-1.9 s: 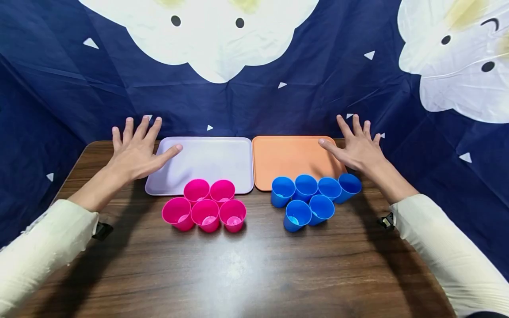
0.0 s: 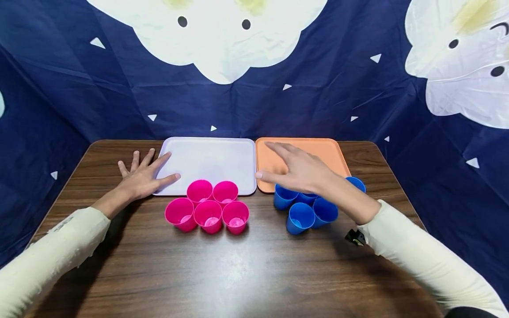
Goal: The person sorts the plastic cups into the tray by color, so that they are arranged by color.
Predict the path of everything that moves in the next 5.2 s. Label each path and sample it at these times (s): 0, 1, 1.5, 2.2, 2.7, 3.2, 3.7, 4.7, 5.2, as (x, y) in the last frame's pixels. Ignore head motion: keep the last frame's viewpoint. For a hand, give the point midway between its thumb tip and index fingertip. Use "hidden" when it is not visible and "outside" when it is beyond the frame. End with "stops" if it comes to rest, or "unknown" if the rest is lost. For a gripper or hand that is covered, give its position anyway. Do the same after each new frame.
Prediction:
pink plastic cup: (235, 216) (235, 216) (236, 216) (238, 217) (247, 209) (254, 203) (256, 203) (260, 145) (253, 139)
right hand: (254, 157) (227, 217) (228, 220) (229, 221) (237, 212) (244, 204) (247, 203) (253, 140) (246, 132)

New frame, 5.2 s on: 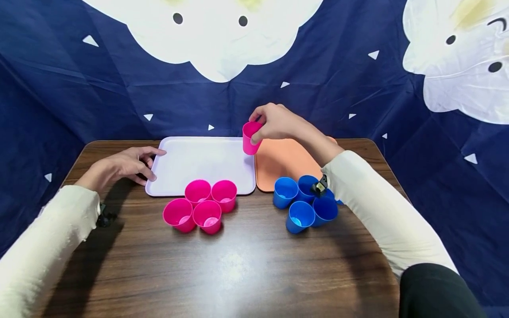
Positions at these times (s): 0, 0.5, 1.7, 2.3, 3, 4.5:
pink plastic cup: (251, 138) (241, 135) (218, 135) stops
right hand: (244, 131) (231, 128) (210, 130) (208, 130) (218, 123) (211, 195)

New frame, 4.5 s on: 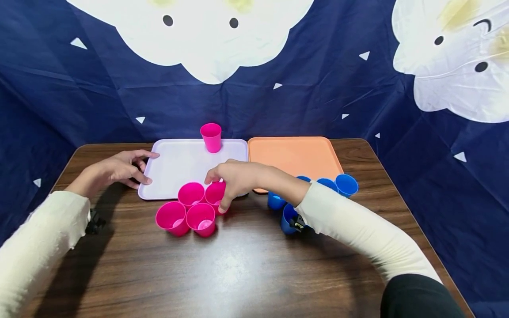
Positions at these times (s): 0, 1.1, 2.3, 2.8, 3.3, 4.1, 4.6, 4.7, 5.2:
pink plastic cup: (216, 194) (225, 175) (233, 142) (231, 138) (231, 136) stops
right hand: (205, 198) (214, 172) (226, 136) (223, 132) (224, 131) (232, 132) (234, 135) (232, 137) (216, 150)

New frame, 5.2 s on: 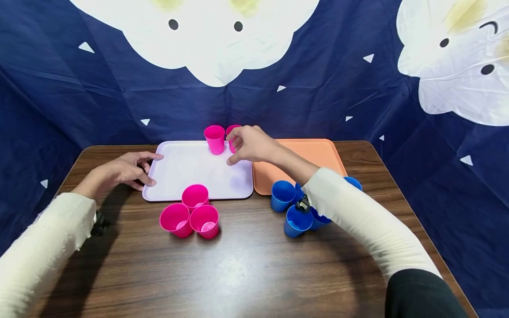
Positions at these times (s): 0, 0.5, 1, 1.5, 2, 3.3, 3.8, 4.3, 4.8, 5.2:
pink plastic cup: (195, 196) (195, 196) (195, 196) (194, 195) (196, 191) (214, 156) stops
right hand: (220, 152) (199, 172) (193, 191) (189, 199) (191, 190) (211, 155) (214, 158) (219, 161) (215, 170) (210, 190)

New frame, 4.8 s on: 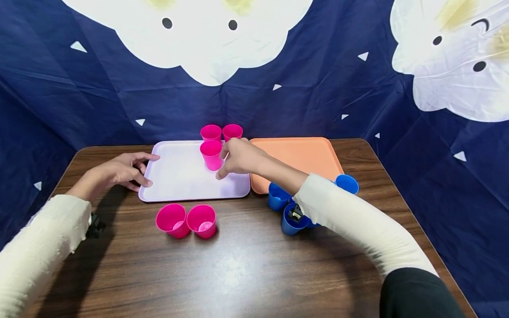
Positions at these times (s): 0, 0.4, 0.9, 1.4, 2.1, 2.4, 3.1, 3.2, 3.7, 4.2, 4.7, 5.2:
pink plastic cup: (201, 221) (201, 221) (201, 221) (201, 220) (208, 210) (211, 198) (232, 167) (235, 162) (236, 155) stops
right hand: (212, 169) (207, 189) (198, 215) (196, 223) (202, 209) (206, 196) (226, 164) (229, 160) (231, 153) (229, 152) (232, 154) (234, 155)

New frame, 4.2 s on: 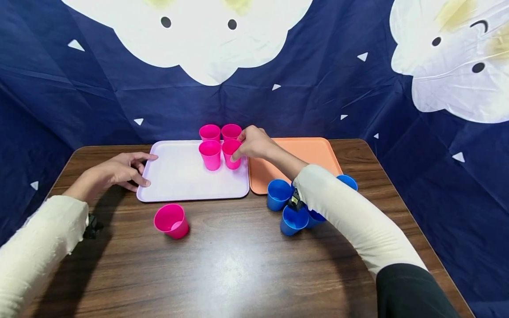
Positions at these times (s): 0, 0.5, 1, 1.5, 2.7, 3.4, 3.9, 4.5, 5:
pink plastic cup: (171, 221) (171, 221) (171, 221) (171, 221) (171, 221) (170, 219) (169, 220) (185, 205) (208, 179)
right hand: (228, 152) (231, 154) (233, 155) (220, 170) (172, 213) (167, 223) (164, 225) (179, 205) (203, 178)

